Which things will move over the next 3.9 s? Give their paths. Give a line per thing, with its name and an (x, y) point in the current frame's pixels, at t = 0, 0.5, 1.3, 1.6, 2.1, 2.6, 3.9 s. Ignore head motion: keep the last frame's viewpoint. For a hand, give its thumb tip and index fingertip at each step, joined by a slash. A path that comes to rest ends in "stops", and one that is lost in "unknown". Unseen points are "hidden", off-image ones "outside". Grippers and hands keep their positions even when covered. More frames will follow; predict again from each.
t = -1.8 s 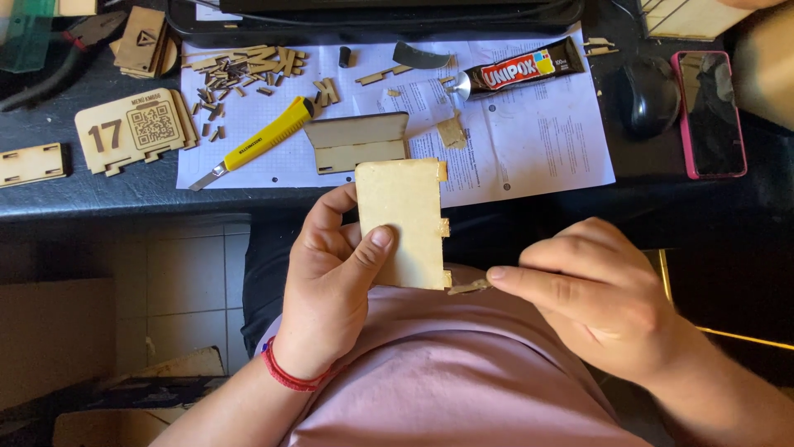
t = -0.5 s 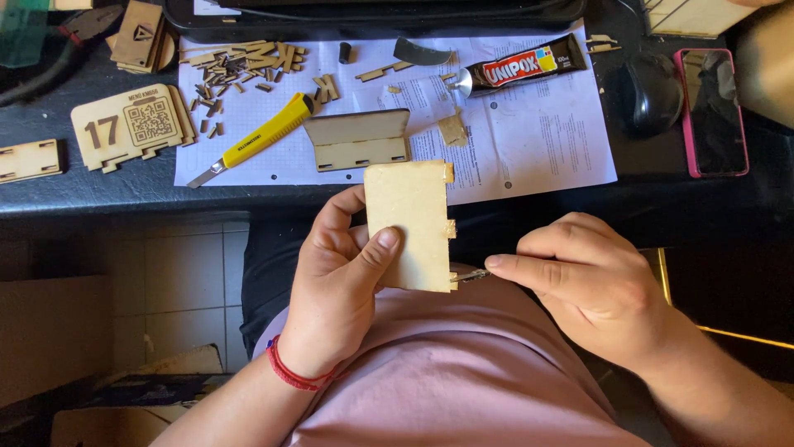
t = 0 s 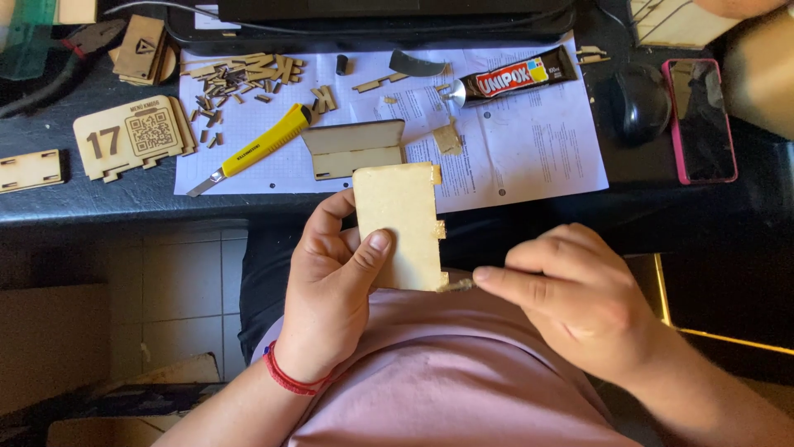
thin wooden glue applicator stick: (459, 286) (465, 264) (465, 280) (461, 278) (461, 291) (469, 280) (464, 279)
right hand: (504, 281)/(479, 272) (509, 253)/(490, 256) (513, 269)/(489, 270) (509, 263)/(482, 265) (506, 279)/(486, 276) (508, 263)/(488, 262) (493, 267)/(477, 265)

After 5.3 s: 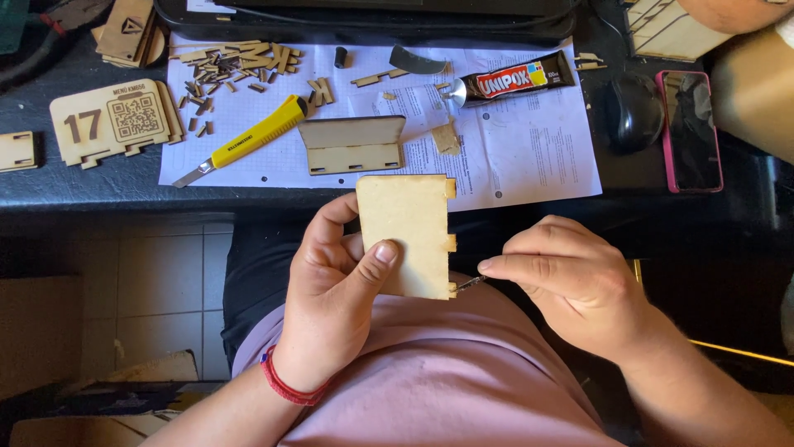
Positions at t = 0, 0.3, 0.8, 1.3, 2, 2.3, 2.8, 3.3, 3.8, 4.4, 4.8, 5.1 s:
thin wooden glue applicator stick: (471, 282) (471, 279) (464, 282) (466, 288) (476, 292) (479, 292) (471, 282) (473, 296) (469, 287) (488, 252) (554, 214) (568, 240)
right hand: (503, 265)/(484, 264) (504, 270)/(484, 263) (492, 272)/(479, 268) (498, 277)/(483, 271) (511, 286)/(494, 274) (521, 288)/(500, 274) (502, 270)/(491, 267) (514, 288)/(501, 289) (508, 281)/(496, 282) (530, 241)/(523, 241) (603, 211)/(600, 202) (613, 229)/(611, 222)

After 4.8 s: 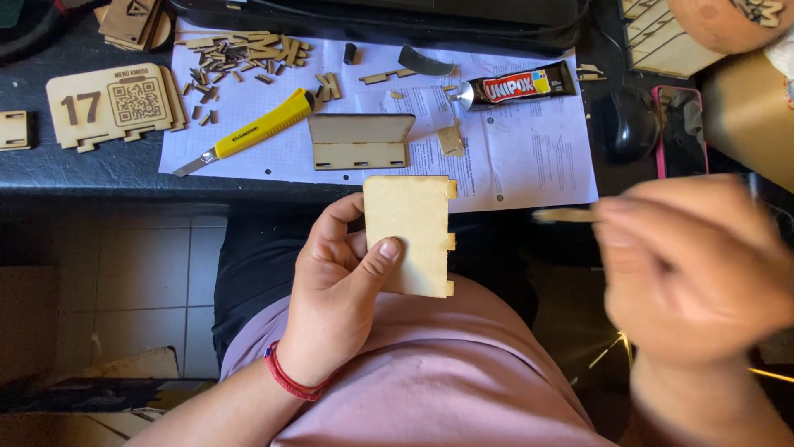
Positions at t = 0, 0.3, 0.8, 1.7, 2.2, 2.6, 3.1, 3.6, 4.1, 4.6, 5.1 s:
wooden panel with three tabs: (407, 235) (406, 235) (410, 237) (406, 231) (413, 233) (414, 234) (412, 239) (416, 241) (408, 260) (390, 258) (384, 268)
thin wooden glue applicator stick: (564, 216) (579, 242) (480, 237) (607, 183) (472, 234) (483, 232) (605, 191) (536, 232) (558, 274) (527, 306) (562, 307)
left hand: (393, 243)/(380, 201) (392, 243)/(382, 199) (394, 246)/(383, 202) (394, 240)/(377, 198) (400, 244)/(384, 201) (401, 245)/(386, 201) (397, 244)/(390, 201) (399, 247)/(393, 216) (377, 309)/(382, 314) (367, 298)/(357, 312) (356, 299)/(342, 319)
right hand: (614, 215)/(610, 207) (625, 233)/(622, 226) (516, 228)/(507, 224) (636, 175)/(624, 182) (512, 216)/(498, 228) (526, 214)/(508, 227) (643, 182)/(635, 185) (574, 235)/(564, 224) (597, 260)/(588, 246) (566, 292)/(554, 275) (590, 285)/(595, 276)

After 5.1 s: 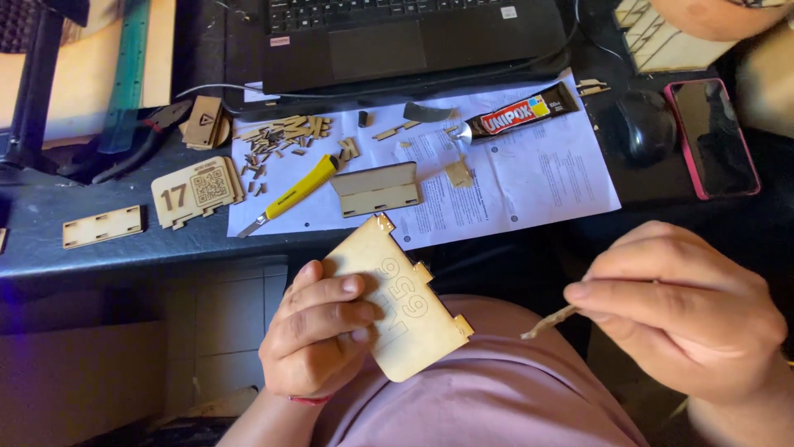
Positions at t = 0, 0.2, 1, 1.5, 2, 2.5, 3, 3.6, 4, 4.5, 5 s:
wooden panel with three tabs: (392, 299) (402, 301) (377, 256) (401, 294) (402, 293) (411, 297) (415, 301) (418, 307) (417, 306) (421, 294) (414, 290)
thin wooden glue applicator stick: (551, 320) (538, 308) (580, 235) (441, 292) (425, 278) (431, 290) (430, 297) (450, 296) (452, 283) (481, 291) (480, 288)
left hand: (370, 327)/(360, 345) (363, 315)/(368, 310) (357, 270)/(347, 248) (391, 269)/(404, 277) (383, 271)/(400, 264) (394, 273)/(414, 266) (398, 278)/(417, 270) (401, 282)/(421, 272) (401, 282)/(421, 272) (387, 279)/(396, 262) (381, 278)/(386, 258)
right hand: (575, 297)/(575, 289) (566, 287)/(568, 283) (594, 245)/(593, 235) (485, 289)/(474, 280) (474, 280)/(451, 276) (481, 291)/(460, 276) (480, 301)/(459, 287) (502, 294)/(478, 281) (512, 277)/(483, 275) (539, 280)/(518, 278) (539, 282)/(515, 275)

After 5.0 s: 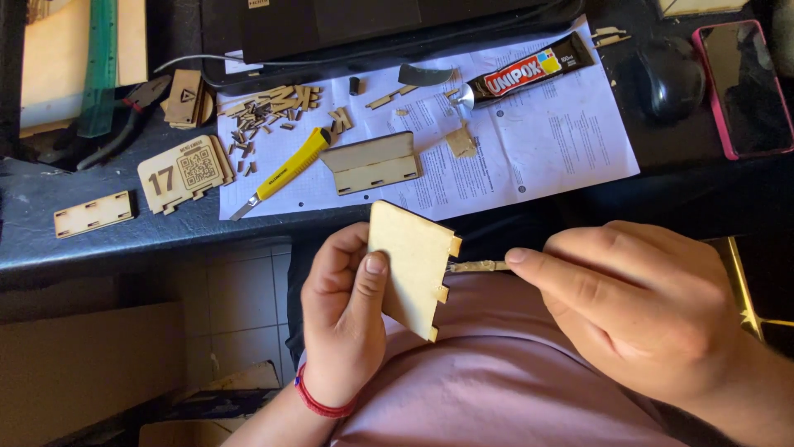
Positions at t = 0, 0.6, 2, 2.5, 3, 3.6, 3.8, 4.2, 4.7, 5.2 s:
wooden panel with three tabs: (411, 268) (418, 282) (430, 294) (434, 295) (431, 295) (435, 295) (433, 292) (434, 295) (437, 293) (444, 295)
thin wooden glue applicator stick: (479, 266) (458, 270) (461, 260) (466, 263) (460, 278) (467, 303) (468, 295) (475, 293) (522, 303) (527, 301)
left hand: (374, 257)/(380, 235) (396, 257)/(419, 245) (428, 266)/(448, 265) (431, 267)/(452, 263) (429, 265)/(452, 263) (430, 266)/(452, 264) (427, 265)/(446, 263) (426, 267)/(448, 262) (424, 266)/(444, 263) (428, 269)/(451, 263)
right hand: (544, 257)/(517, 251) (509, 263)/(488, 254) (510, 257)/(491, 250) (517, 268)/(499, 259) (503, 301)/(488, 279) (504, 316)/(480, 305) (509, 307)/(489, 289) (526, 302)/(508, 282) (498, 316)/(463, 295) (506, 303)/(469, 291)

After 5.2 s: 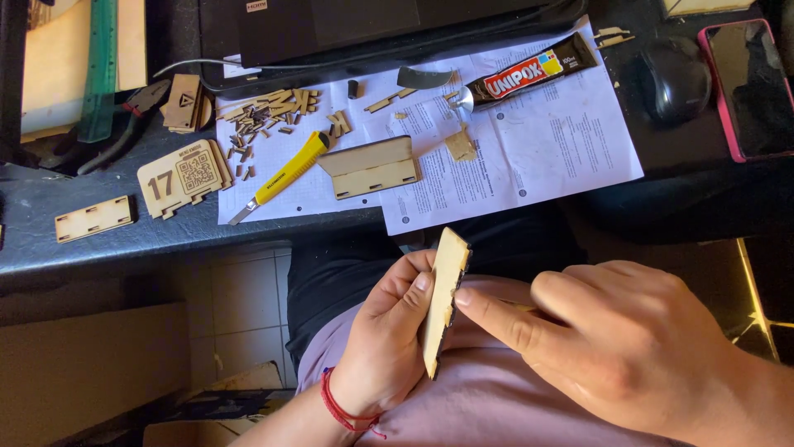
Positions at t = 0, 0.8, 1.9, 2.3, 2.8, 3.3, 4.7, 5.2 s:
wooden panel with three tabs: (443, 300) (441, 297) (433, 284) (430, 279) (430, 281) (433, 281) stops
thin wooden glue applicator stick: (526, 309) (474, 320) (480, 349) (445, 326) (455, 310) (446, 309) (458, 333) (457, 311)
left hand: (427, 274)/(450, 268) (426, 270)/(450, 265) (417, 258)/(437, 257) (413, 260)/(432, 252) (411, 259)/(434, 252) (413, 261)/(435, 252) (414, 262)/(435, 255) (418, 262)/(442, 251)
right hand: (505, 311)/(467, 298) (539, 336)/(505, 310) (528, 358)/(515, 342) (490, 341)/(472, 324) (487, 314)/(480, 305) (477, 317)/(467, 314) (496, 338)/(483, 321) (502, 307)/(485, 300)

